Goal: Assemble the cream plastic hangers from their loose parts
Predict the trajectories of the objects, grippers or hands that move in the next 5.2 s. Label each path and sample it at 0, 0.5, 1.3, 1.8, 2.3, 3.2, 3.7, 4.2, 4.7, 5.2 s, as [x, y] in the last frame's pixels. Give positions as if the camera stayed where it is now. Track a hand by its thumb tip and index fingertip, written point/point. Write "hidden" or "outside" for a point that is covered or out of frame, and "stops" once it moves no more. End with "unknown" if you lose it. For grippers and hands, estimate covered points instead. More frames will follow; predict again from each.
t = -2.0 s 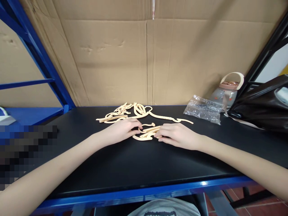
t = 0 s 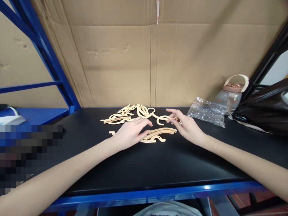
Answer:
cream plastic hanger hook: [162, 119] [164, 115] [165, 125] [166, 124] [167, 123] [163, 122] [161, 125] [161, 126] [161, 126] [159, 131]
cream plastic hanger arm: [161, 129] [161, 129] [155, 128] [155, 128] [154, 127] [148, 129] [148, 135] [146, 133] [145, 133] [144, 130]
left hand: [149, 131]/[151, 128] [151, 136]/[153, 137] [141, 130]/[149, 134] [147, 129]/[147, 130] [143, 128]/[144, 129] [143, 124]/[144, 126] [153, 134]/[149, 134] [149, 133]/[154, 133] [154, 134]/[156, 132] [156, 132]/[153, 133]
right hand: [171, 120]/[166, 112] [174, 120]/[165, 119] [169, 124]/[165, 124] [168, 123]/[165, 125] [169, 122]/[166, 123] [167, 128]/[164, 124] [169, 130]/[163, 130] [167, 132]/[163, 132] [167, 130]/[160, 128] [160, 132]/[159, 132]

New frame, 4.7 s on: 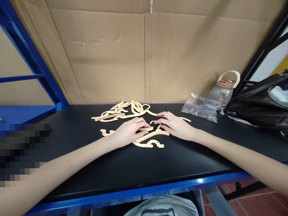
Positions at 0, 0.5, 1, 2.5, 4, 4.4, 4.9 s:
cream plastic hanger hook: [155, 122] [153, 127] [154, 123] [153, 128] stops
left hand: [148, 131]/[150, 129] [151, 129]/[147, 130] [149, 129]/[144, 131] stops
right hand: [162, 126]/[155, 125] [155, 129]/[153, 129] [157, 125]/[150, 122] [153, 129]/[151, 129] [155, 131]/[153, 128] stops

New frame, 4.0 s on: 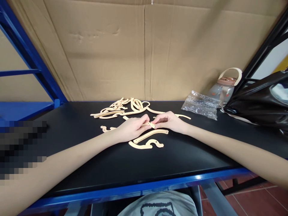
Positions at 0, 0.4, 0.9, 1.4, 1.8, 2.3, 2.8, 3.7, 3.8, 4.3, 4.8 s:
cream plastic hanger hook: [153, 125] [153, 125] [153, 126] [151, 125] [151, 125] [152, 125] [152, 125] [152, 125] [152, 123] [156, 119] [156, 119]
left hand: [152, 126]/[145, 127] [153, 126]/[146, 128] [152, 127]/[144, 128] [152, 126]/[144, 128] [152, 126]/[145, 126] [149, 127]/[148, 127] [150, 127]/[151, 127] [150, 126]/[148, 127] [151, 127]/[148, 127] [151, 127]/[148, 127] [151, 123]/[151, 124]
right hand: [154, 128]/[152, 125] [154, 129]/[152, 125] [153, 129]/[152, 126] [152, 129]/[150, 126] [151, 128]/[150, 128] [152, 126]/[153, 127] [153, 125]/[153, 127] [153, 125]/[151, 126] [155, 124]/[152, 125] [165, 131]/[166, 133] [164, 126]/[166, 129]

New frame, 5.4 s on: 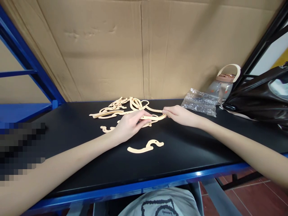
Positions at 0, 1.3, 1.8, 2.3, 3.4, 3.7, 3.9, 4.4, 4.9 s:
cream plastic hanger hook: [155, 117] [156, 118] [154, 116] [152, 115] [149, 111] [151, 110] [151, 111] [151, 112] [153, 114]
cream plastic hanger arm: [135, 125] [136, 126] [136, 124] [135, 126] [137, 128] [138, 129] [138, 130] [138, 131] [138, 133]
cream plastic hanger arm: [154, 118] [175, 104] [160, 120] [161, 124] [165, 123] [165, 123] [164, 121] stops
left hand: [150, 121]/[151, 118] [151, 123]/[151, 123] [149, 124]/[150, 126] [148, 123]/[149, 124] [152, 122]/[148, 126] [152, 121]/[148, 127] [152, 122]/[149, 128] [151, 126]/[150, 130] [153, 130]/[151, 133]
right hand: [163, 111]/[168, 118] [169, 99]/[173, 108] [155, 122]/[156, 121] [153, 125]/[155, 122] [154, 129]/[159, 127] [154, 129]/[159, 127] [153, 129]/[159, 128] [153, 129]/[157, 128] [154, 129]/[157, 129]

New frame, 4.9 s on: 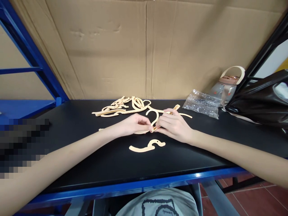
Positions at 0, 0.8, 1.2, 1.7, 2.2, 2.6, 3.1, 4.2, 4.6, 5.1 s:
cream plastic hanger arm: [140, 132] [140, 129] [140, 129] [140, 127] [140, 127] [140, 128] [144, 125] stops
cream plastic hanger arm: [166, 119] [165, 121] [165, 124] [165, 125] [164, 126] [164, 127] [167, 125] hidden hidden hidden
notched cream hanger end piece: [148, 147] [148, 147] [148, 147] [148, 147] [148, 147] [148, 147] [148, 147] [147, 143] [147, 141] [135, 114]
left hand: [155, 129]/[152, 133] [154, 124]/[151, 129] [156, 124]/[152, 128] [155, 124]/[151, 127] [154, 123]/[151, 127] [153, 121]/[152, 120] [152, 126]/[154, 124] [160, 144]/[155, 144] [157, 139]/[155, 141] [145, 117]/[142, 118]
right hand: [156, 128]/[158, 129] [154, 128]/[158, 126] [154, 129]/[156, 126] [155, 128]/[156, 125] [155, 128]/[156, 125] [154, 128]/[161, 129] [156, 124]/[165, 127] [158, 123]/[166, 125] [159, 123]/[166, 124] [159, 123]/[165, 123]

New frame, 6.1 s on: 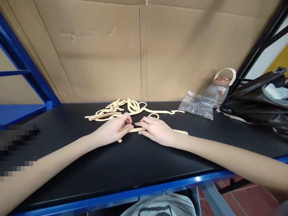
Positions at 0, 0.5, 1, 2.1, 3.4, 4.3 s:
cream plastic hanger hook: [155, 115] [161, 117] [162, 115] [160, 117] [159, 117] [160, 114]
cream plastic hanger arm: [140, 129] [146, 131] [145, 129] [146, 131] stops
cream plastic hanger arm: [172, 130] [182, 133] [181, 132] [180, 133] [178, 130] [172, 123]
notched cream hanger end piece: [122, 127] [125, 130] [121, 125] [117, 131] stops
left hand: [133, 127]/[130, 126] [138, 130]/[133, 131] [133, 125]/[130, 124] [138, 131]/[129, 132] [138, 133]/[130, 134] [139, 134]/[131, 135]
right hand: [139, 131]/[136, 127] [139, 133]/[141, 132] [139, 132]/[141, 131] [138, 135]/[139, 133] [137, 135]/[140, 134] [136, 137]/[143, 134]

